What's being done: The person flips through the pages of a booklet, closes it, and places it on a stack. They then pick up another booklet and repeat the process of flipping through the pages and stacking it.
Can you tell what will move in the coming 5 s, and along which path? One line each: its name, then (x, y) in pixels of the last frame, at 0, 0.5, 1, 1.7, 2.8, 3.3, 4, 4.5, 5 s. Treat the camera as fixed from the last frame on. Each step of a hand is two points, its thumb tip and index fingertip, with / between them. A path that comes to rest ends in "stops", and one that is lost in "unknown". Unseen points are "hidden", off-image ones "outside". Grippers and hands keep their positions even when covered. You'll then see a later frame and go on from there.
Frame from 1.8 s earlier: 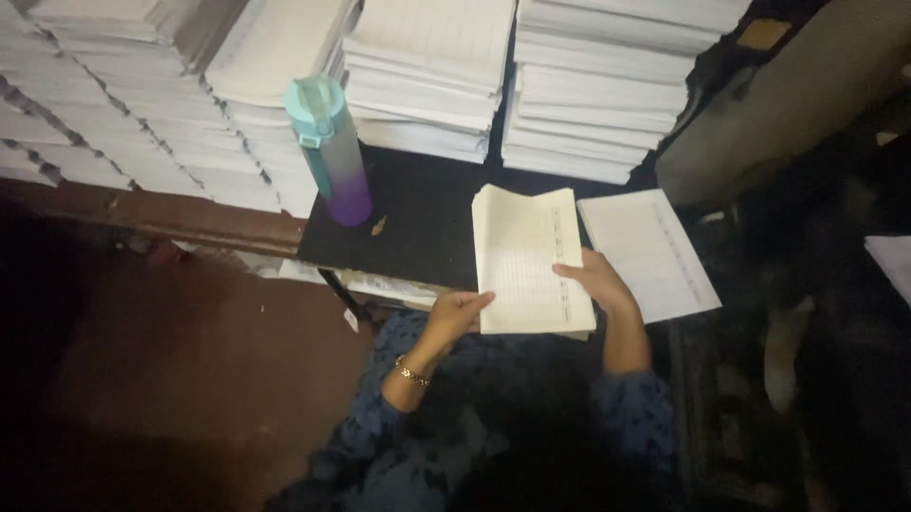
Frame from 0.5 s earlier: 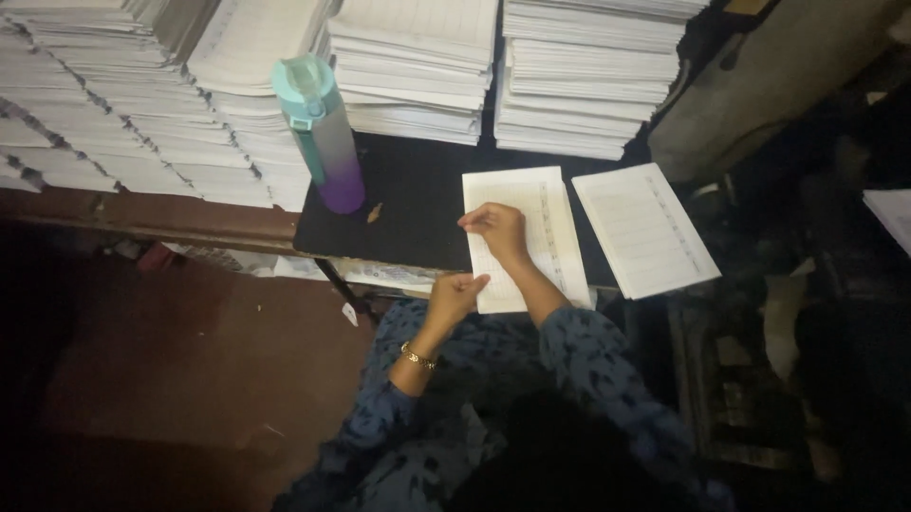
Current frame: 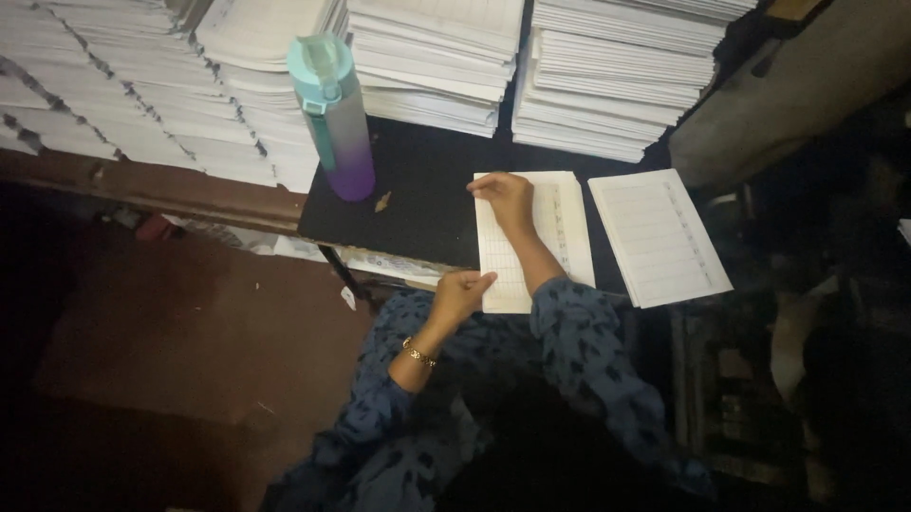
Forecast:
white ruled paper booklet: (532, 242) (530, 240) (529, 234) (532, 232) (568, 211) (552, 203) (545, 249) stops
left hand: (488, 278)/(483, 279) (488, 284)/(486, 284) (494, 291)/(492, 303) (506, 269)/(503, 269) (509, 217)/(495, 177) (496, 215)/(493, 204) (508, 284)/(502, 283) (497, 285)/(491, 284) (499, 284)/(493, 283)
right hand: (472, 189)/(471, 185) (471, 169)/(467, 164) (473, 163)/(467, 159) (506, 162)/(515, 133) (587, 239)/(597, 220) (582, 237)/(596, 219) (490, 256)/(491, 236) (484, 207)/(484, 196) (486, 175)/(483, 166)

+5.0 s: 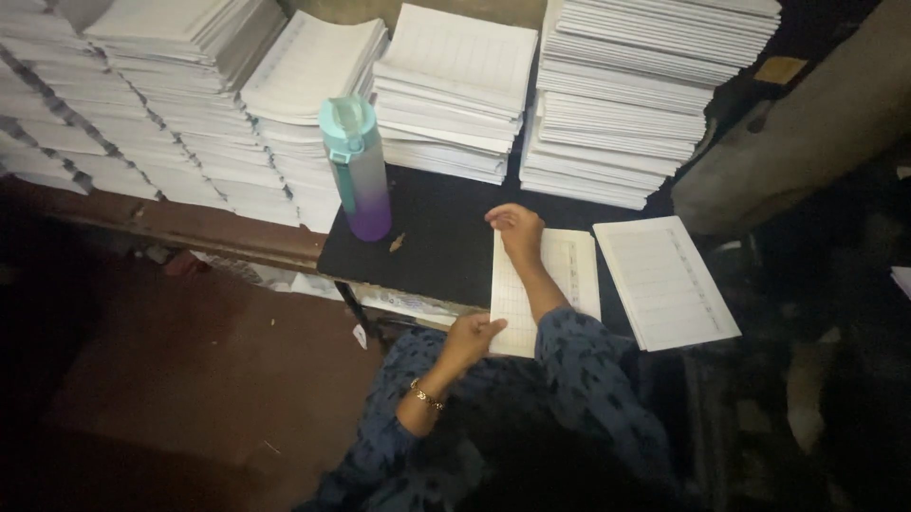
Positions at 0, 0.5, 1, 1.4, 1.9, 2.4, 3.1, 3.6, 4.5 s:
white ruled paper booklet: (545, 290) (541, 294) (541, 328) (538, 365) (535, 382) (529, 386) (495, 350) (479, 14) (454, 40)
left hand: (503, 324)/(498, 323) (507, 324)/(505, 322) (498, 324)/(498, 326) (495, 332)/(499, 325) (483, 345)/(497, 331) (496, 367)/(503, 335) (437, 353)/(447, 319) (369, 336)/(400, 325) (369, 354)/(394, 357)
right hand: (491, 220)/(489, 211) (534, 297)/(530, 286) (592, 353)/(589, 348) (588, 359)/(589, 354) (598, 372)/(585, 370) (663, 353)/(600, 341) (523, 352)/(519, 318) outside (455, 35)/(452, 37)

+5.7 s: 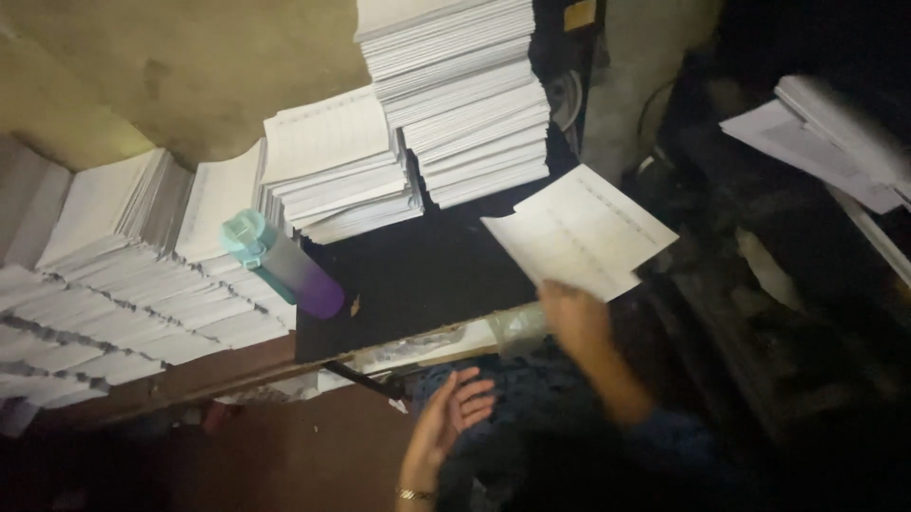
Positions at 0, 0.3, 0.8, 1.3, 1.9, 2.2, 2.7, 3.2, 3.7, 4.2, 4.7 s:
white ruled paper booklet: (559, 249) (486, 299) (478, 303) (445, 327) (447, 319) (443, 325) (443, 328) (440, 323) (448, 327) (439, 337) (446, 331)
white ruled paper booklet: (612, 216) (612, 216) (612, 216) (612, 216) (593, 221) (527, 284) (487, 312) hidden hidden hidden hidden
white ruled paper booklet: hidden hidden hidden hidden hidden (596, 221) (596, 221) (596, 221) (594, 220) (504, 308) (495, 317)
left hand: (454, 374)/(477, 372) (479, 349)/(465, 337) (468, 369)/(439, 345) (430, 375)/(457, 349) (449, 354)/(448, 373) (458, 356)/(458, 375) (459, 360)/(455, 377) (458, 404)/(473, 353) (450, 371)/(448, 371) (464, 375)/(458, 384) (455, 360)/(449, 374)
right hand: (546, 291)/(551, 298) (487, 352)/(483, 339) (531, 317)/(518, 316) (518, 327)/(512, 311) (593, 263)/(595, 254) (497, 336)/(501, 333) (554, 299)/(564, 305) (505, 323)/(498, 306) (582, 291)/(587, 251) (485, 372)/(477, 365) (552, 318)/(553, 316)

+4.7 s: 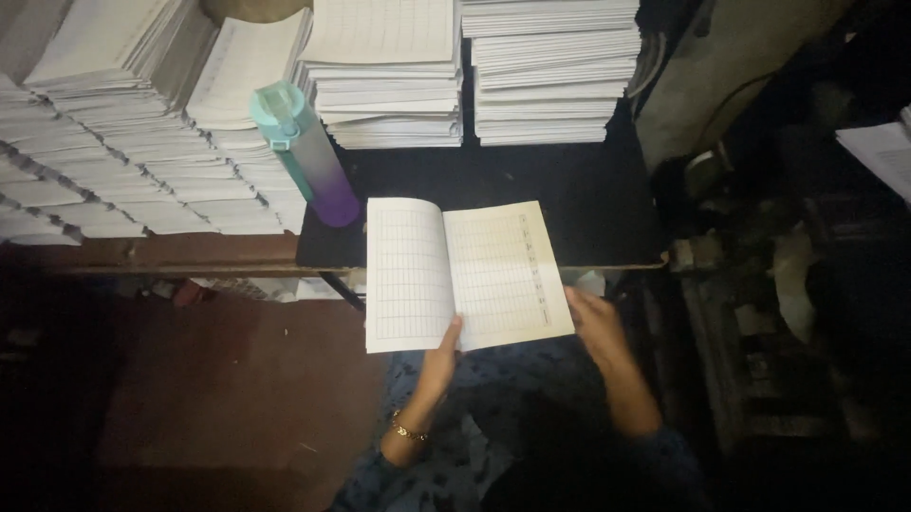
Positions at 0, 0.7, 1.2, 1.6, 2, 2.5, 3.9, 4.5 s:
white ruled paper booklet: (453, 276) (461, 274) (501, 261) (503, 198) (508, 188) (514, 186) (502, 221) (500, 227)
left hand: (462, 307)/(447, 319) (437, 329)/(429, 322) (459, 288)/(450, 271) (472, 221)/(444, 187) (476, 212)/(455, 191) (471, 212)/(450, 196) (477, 236)/(457, 218) (493, 291)/(492, 265)
right hand: (567, 291)/(566, 289) (552, 298)/(545, 274) (528, 291)/(539, 270) (537, 225)/(552, 208) (530, 218)/(538, 205) (536, 214)/(543, 207) (529, 239)/(539, 220) (533, 246)/(543, 230)

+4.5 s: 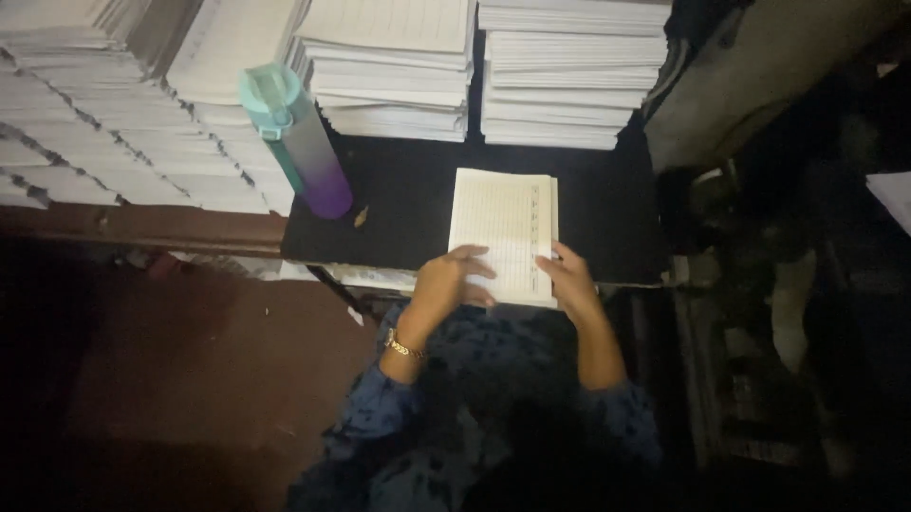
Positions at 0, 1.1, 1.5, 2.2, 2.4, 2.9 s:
left hand: (492, 305)/(493, 277) (438, 272)/(436, 253) (485, 308)/(481, 256) (485, 299)/(484, 277) (472, 287)/(466, 255) (461, 270)/(462, 238)
right hand: (536, 260)/(546, 242) (538, 263)/(556, 221) (620, 269)/(641, 217) (539, 254)/(555, 224) (546, 249)/(556, 228) (615, 267)/(634, 224)

